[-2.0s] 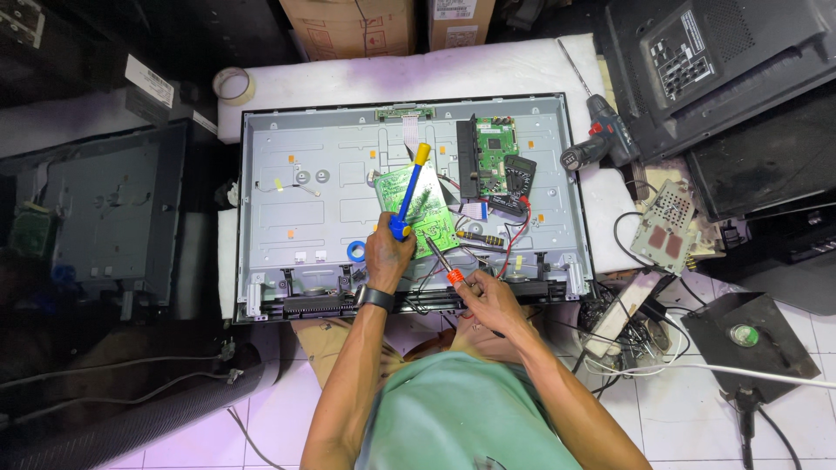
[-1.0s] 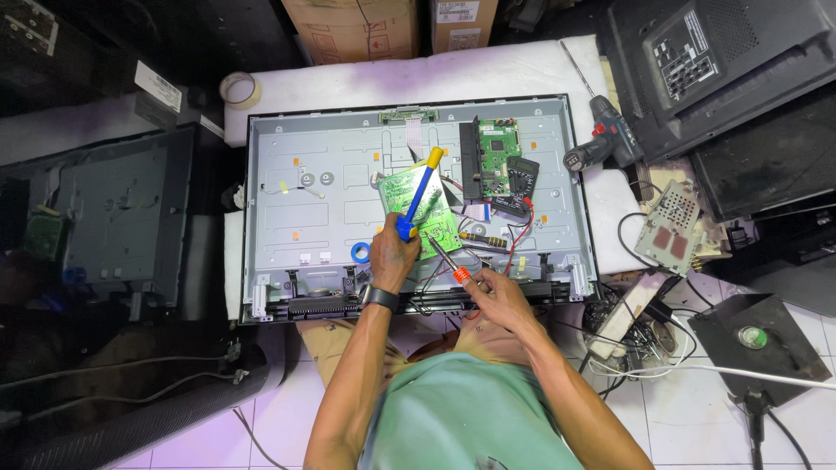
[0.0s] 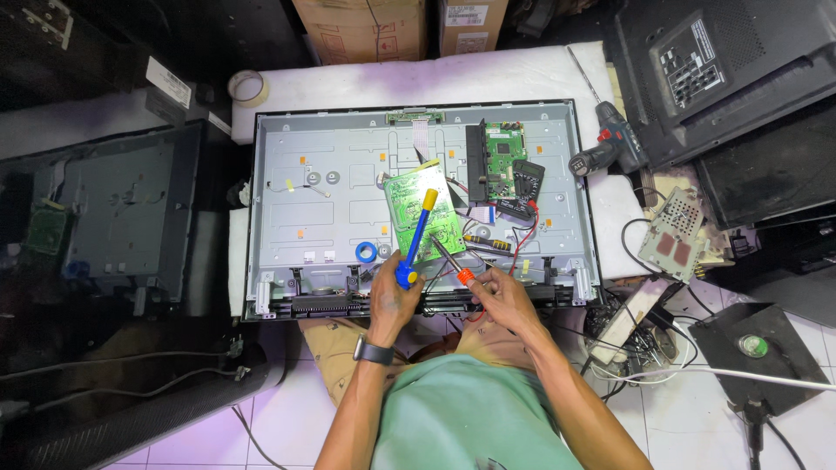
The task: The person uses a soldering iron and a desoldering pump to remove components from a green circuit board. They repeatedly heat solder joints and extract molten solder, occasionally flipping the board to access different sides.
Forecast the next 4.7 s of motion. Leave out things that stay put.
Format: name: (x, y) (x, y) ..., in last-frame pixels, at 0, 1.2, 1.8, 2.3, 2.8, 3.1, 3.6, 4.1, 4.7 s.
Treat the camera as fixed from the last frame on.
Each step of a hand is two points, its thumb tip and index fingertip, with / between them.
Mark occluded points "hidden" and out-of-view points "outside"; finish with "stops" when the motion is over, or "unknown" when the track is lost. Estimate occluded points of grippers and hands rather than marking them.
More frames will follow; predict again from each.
blue and yellow desoldering pump: (406, 269) (400, 275) (400, 275) (399, 275) (395, 278) (395, 278) (398, 278) (398, 280) (395, 321)
orange-handled soldering iron: (465, 277) (460, 281) (460, 280) (461, 281) (461, 281) (461, 283) (454, 287) (455, 286) (491, 240)
left hand: (421, 278)/(406, 260) (418, 279)/(409, 267) (418, 280)/(409, 268) (416, 280)/(407, 268) (414, 284)/(405, 272) (412, 286)/(403, 274) (416, 285)/(408, 275) (416, 287)/(407, 275) (404, 336)/(404, 312)
right hand: (471, 288)/(473, 289) (464, 292)/(468, 293) (464, 293)/(470, 293) (464, 291)/(471, 292) (465, 291)/(471, 291) (463, 293)/(470, 294) (456, 296)/(461, 300) (458, 295)/(465, 297) (498, 254)/(499, 249)

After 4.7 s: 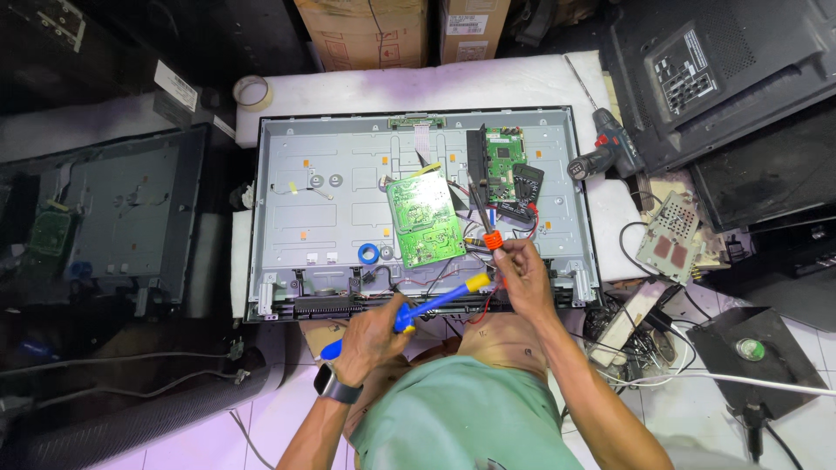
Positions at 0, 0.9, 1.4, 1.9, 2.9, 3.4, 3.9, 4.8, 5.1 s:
blue and yellow desoldering pump: (398, 320) (417, 343) (423, 363) (422, 344) (361, 236) (354, 226) (328, 236) (372, 230) (374, 231)
orange-handled soldering iron: (492, 240) (478, 263) (456, 283) (471, 255) (459, 289) (455, 287) (454, 282) (461, 281) (464, 280)
left hand: (407, 335)/(407, 311) (432, 342)/(431, 334) (446, 355)/(456, 347) (439, 351)/(441, 331) (373, 235)/(358, 218) (357, 222)/(349, 208) (314, 231)/(319, 222) (393, 229)/(372, 212) (397, 232)/(376, 214)
right hand: (500, 254)/(501, 249) (485, 273)/(482, 277) (465, 296)/(464, 304) (478, 267)/(474, 269) (458, 299)/(461, 300) (453, 298)/(457, 301) (455, 294)/(457, 298) (464, 295)/(471, 293) (468, 292)/(476, 290)

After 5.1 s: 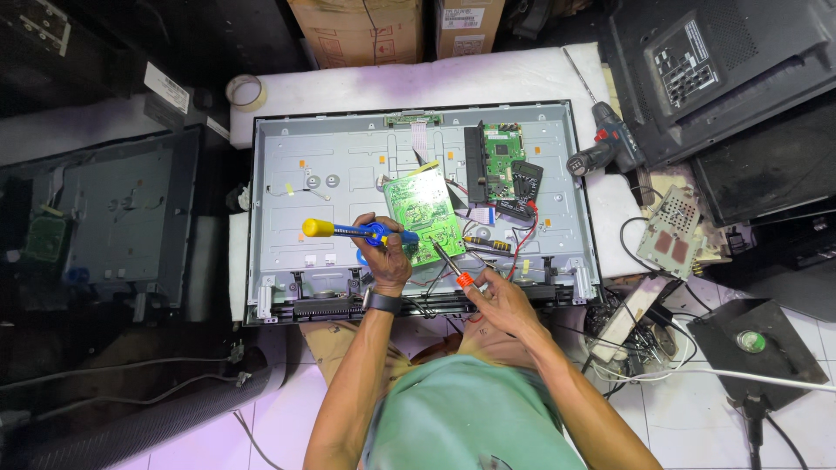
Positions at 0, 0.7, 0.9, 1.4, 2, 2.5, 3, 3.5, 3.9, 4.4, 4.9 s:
orange-handled soldering iron: (465, 281) (475, 270) (477, 267) (471, 275) (462, 283) (472, 274) (470, 274) (470, 275) (455, 287) (450, 289) (457, 285)
right hand: (469, 293)/(477, 291) (483, 280)/(489, 276) (484, 279)/(489, 273) (477, 287)/(482, 282) (464, 297)/(472, 297) (479, 282)/(484, 279) (477, 285)/(481, 282) (477, 286)/(481, 284) (456, 300)/(462, 300) (454, 299)/(461, 303) (460, 296)/(465, 299)

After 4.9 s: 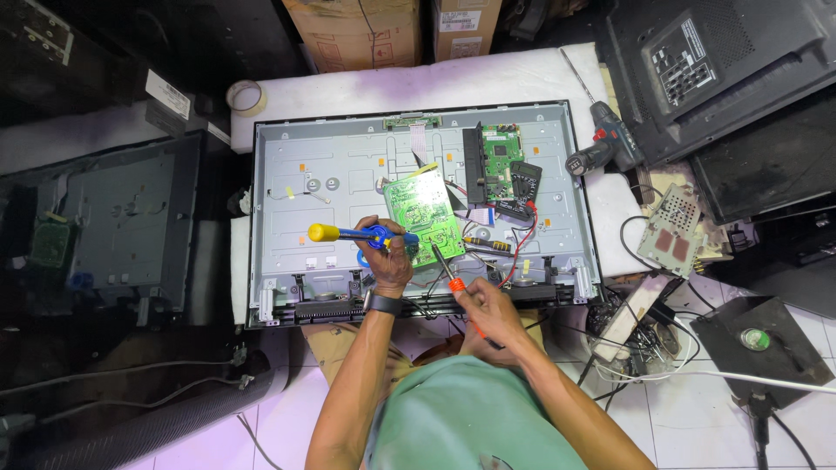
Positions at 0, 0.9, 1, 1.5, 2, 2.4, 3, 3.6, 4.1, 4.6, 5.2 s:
right hand: (460, 296)/(465, 299) (475, 286)/(478, 286) stops

